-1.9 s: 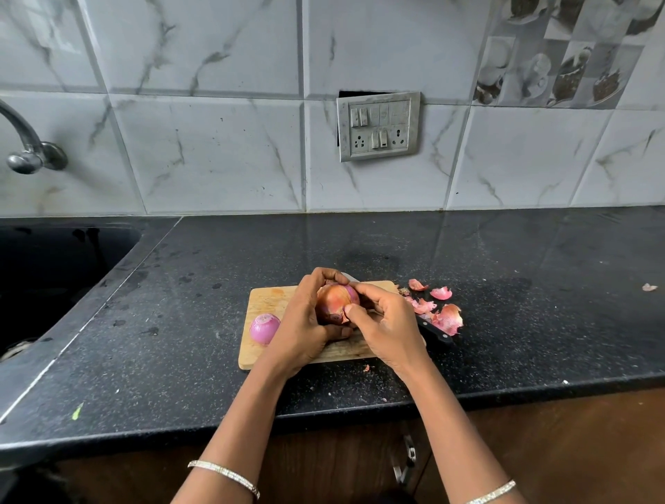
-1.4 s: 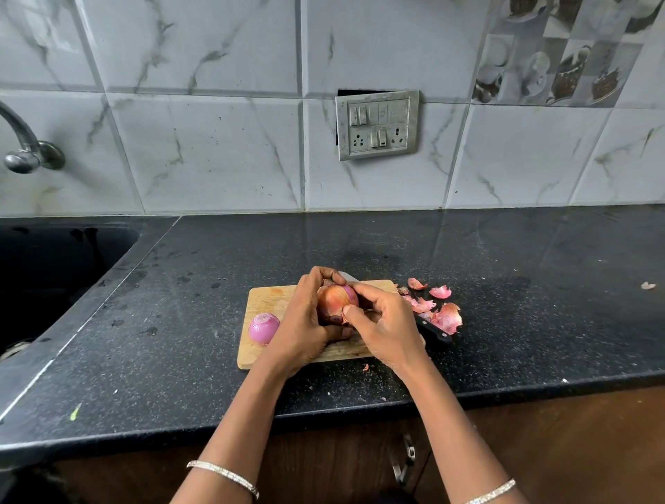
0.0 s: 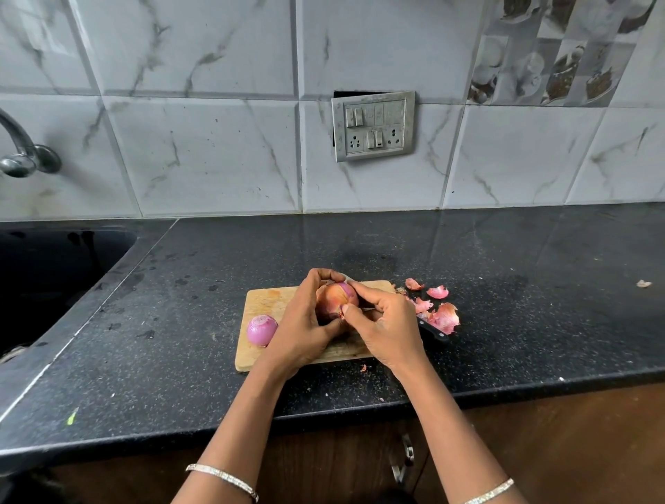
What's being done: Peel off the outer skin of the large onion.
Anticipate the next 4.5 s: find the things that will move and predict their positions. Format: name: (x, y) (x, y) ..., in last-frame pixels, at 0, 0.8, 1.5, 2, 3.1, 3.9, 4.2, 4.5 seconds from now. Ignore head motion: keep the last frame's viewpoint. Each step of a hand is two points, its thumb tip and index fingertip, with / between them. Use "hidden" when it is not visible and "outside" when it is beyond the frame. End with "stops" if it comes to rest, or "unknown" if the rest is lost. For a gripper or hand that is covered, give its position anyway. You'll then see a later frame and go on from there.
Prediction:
left hand: (354, 316)/(341, 279) (344, 295)/(340, 286) (333, 288)/(340, 285) (340, 292)/(343, 282) (360, 317)/(341, 275) (352, 320)/(341, 277) (352, 326)/(346, 278) (351, 328)/(345, 280)
right hand: (348, 303)/(348, 275) (353, 304)/(352, 274) (376, 292)/(367, 278) (376, 281)/(378, 264) (361, 292)/(355, 274) (354, 290)/(353, 274) (353, 293)/(351, 280) (356, 295)/(351, 282)

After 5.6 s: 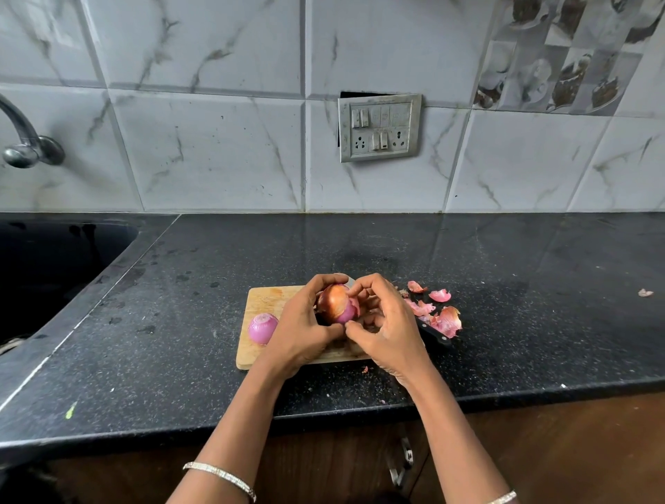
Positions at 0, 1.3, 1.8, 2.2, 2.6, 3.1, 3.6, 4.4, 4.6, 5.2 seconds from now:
left hand: (343, 327)/(345, 281) (335, 330)/(352, 282) (362, 326)/(347, 281) (344, 334)/(346, 283) (343, 338)/(348, 281) (350, 337)/(348, 284) (359, 332)/(343, 278) (335, 344)/(349, 291) stops
right hand: (348, 324)/(351, 298) (351, 291)/(350, 283) (355, 291)/(351, 282) (357, 297)/(351, 289) (358, 304)/(351, 287) (369, 304)/(359, 283) (386, 299)/(375, 294) (361, 300)/(353, 290) stops

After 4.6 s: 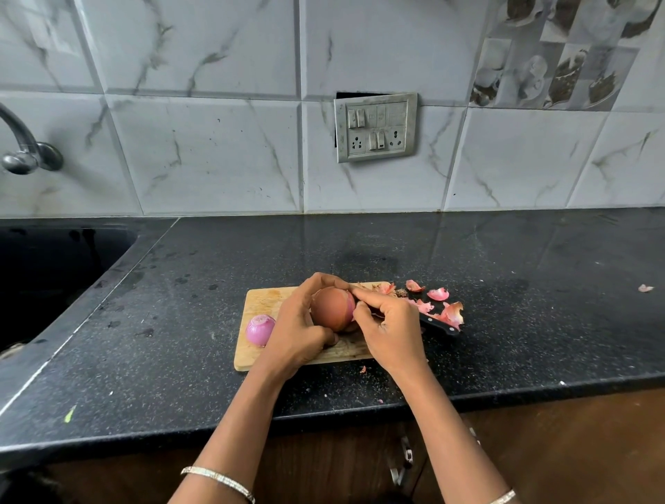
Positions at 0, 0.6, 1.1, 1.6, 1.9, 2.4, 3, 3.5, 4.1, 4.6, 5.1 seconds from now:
large red onion: (332, 308) (332, 307) (337, 309) (336, 303) (332, 301) (335, 300) (332, 293) stops
left hand: (332, 344)/(345, 293) (329, 342)/(346, 291) (337, 339)/(349, 291) (371, 324)/(340, 288) (363, 327)/(337, 284) (359, 326)/(343, 281) (354, 314)/(335, 275) (350, 307)/(340, 274) (352, 305)/(346, 271) (342, 298)/(337, 275) (344, 298)/(343, 277)
right hand: (361, 301)/(351, 284) (356, 302)/(350, 288) (360, 306)/(348, 294) (369, 304)/(366, 286) (377, 299)/(363, 291) (364, 287)/(361, 288) (366, 302)/(355, 294) (350, 301)/(351, 297) (353, 297)/(351, 297) (350, 293)/(349, 284) (352, 297)/(350, 297)

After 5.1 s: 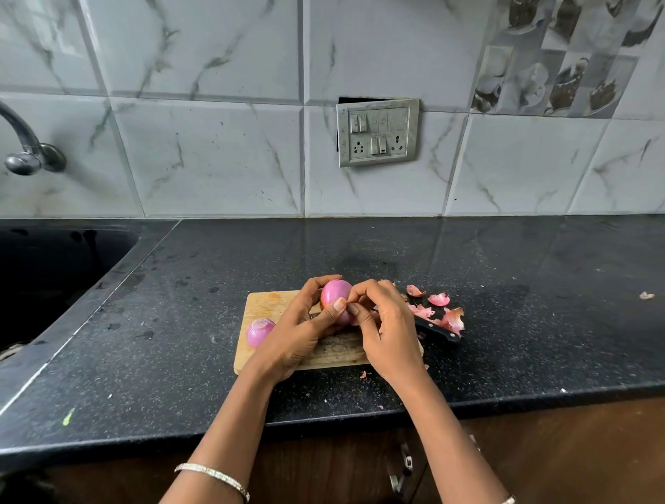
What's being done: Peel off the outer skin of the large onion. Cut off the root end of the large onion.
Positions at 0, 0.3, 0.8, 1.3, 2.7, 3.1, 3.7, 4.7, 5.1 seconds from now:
large red onion: (337, 298) (339, 299) (339, 300) (338, 303) (335, 302) (338, 305) (337, 289) (329, 307) (327, 309)
black-handled kitchen knife: (419, 322) (419, 322) (419, 322) (419, 322) (419, 322) (419, 322) (403, 284) (345, 313) (341, 321)
left hand: (345, 302)/(344, 281) (342, 297)/(345, 280) (341, 297)/(347, 281) (339, 296)/(347, 281) (333, 291)/(343, 280) (326, 289)/(339, 291) (326, 253)/(337, 271) (317, 277)/(346, 296) (311, 286)/(334, 297)
right hand: (353, 302)/(351, 302) (358, 295)/(359, 291) (357, 300)/(355, 296) (352, 302)/(351, 299) (348, 311)/(346, 308) (402, 305)/(400, 297) (398, 294)/(396, 284) (353, 298)/(347, 260) (348, 306)/(341, 272)

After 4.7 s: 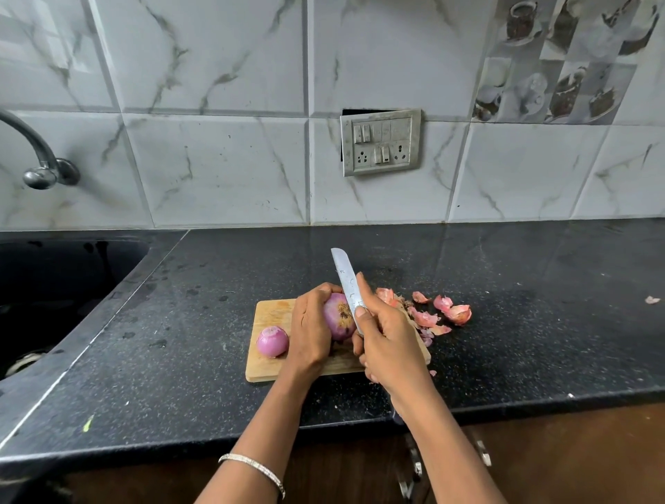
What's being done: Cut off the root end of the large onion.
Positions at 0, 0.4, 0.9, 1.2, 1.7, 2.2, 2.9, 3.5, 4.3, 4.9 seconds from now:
large red onion: (338, 315) (336, 317) (334, 312) (339, 307) (326, 314) (324, 318) (323, 312) (325, 310) (332, 313) (329, 317)
black-handled kitchen knife: (363, 322) (358, 328) (359, 337) (360, 335) (354, 330) (345, 335) (342, 339) (339, 341) (355, 333) (348, 346)
left hand: (325, 285)/(354, 303) (319, 294)/(342, 305) (316, 286)/(338, 301) (320, 282)/(342, 294) (296, 278)/(331, 293) (299, 277)/(343, 303) (305, 286)/(329, 303) (309, 288)/(332, 304) (319, 292)/(342, 295) (297, 276)/(346, 304)
right hand: (361, 306)/(355, 268) (356, 313)/(348, 280) (354, 313)/(346, 281) (355, 309)/(352, 278) (345, 308)/(333, 278) (342, 317)/(336, 283) (341, 314)/(341, 284) (342, 315)/(345, 284) (349, 310)/(345, 279) (347, 319)/(344, 285)

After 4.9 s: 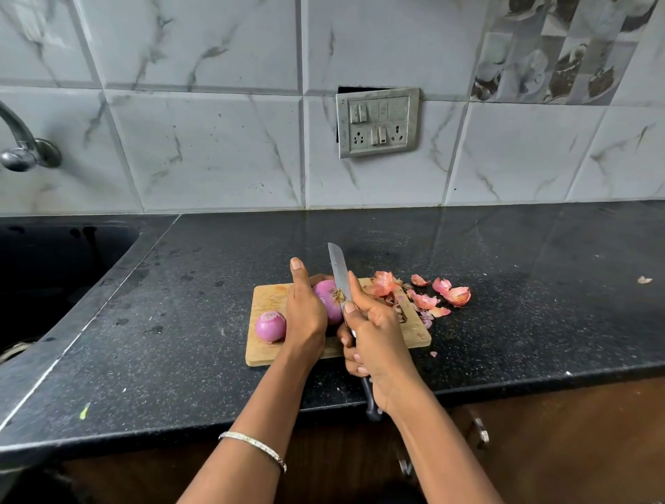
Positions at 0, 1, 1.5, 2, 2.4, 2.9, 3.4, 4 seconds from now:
black-handled kitchen knife: (352, 328) (345, 328) (369, 329) (417, 301) (380, 302) (385, 297) (380, 311) (362, 333)
left hand: (295, 260)/(346, 288) (300, 261)/(337, 286) (303, 260)/(345, 284) (302, 257)/(346, 281) (295, 253)/(342, 289) (291, 250)/(341, 292) (288, 252)/(344, 287) (280, 254)/(339, 286)
right hand: (348, 302)/(345, 268) (341, 302)/(341, 273) (364, 301)/(364, 274) (387, 296)/(408, 298) (340, 299)/(349, 284) (348, 301)/(352, 290) (370, 286)/(362, 267) (360, 308)/(355, 272)

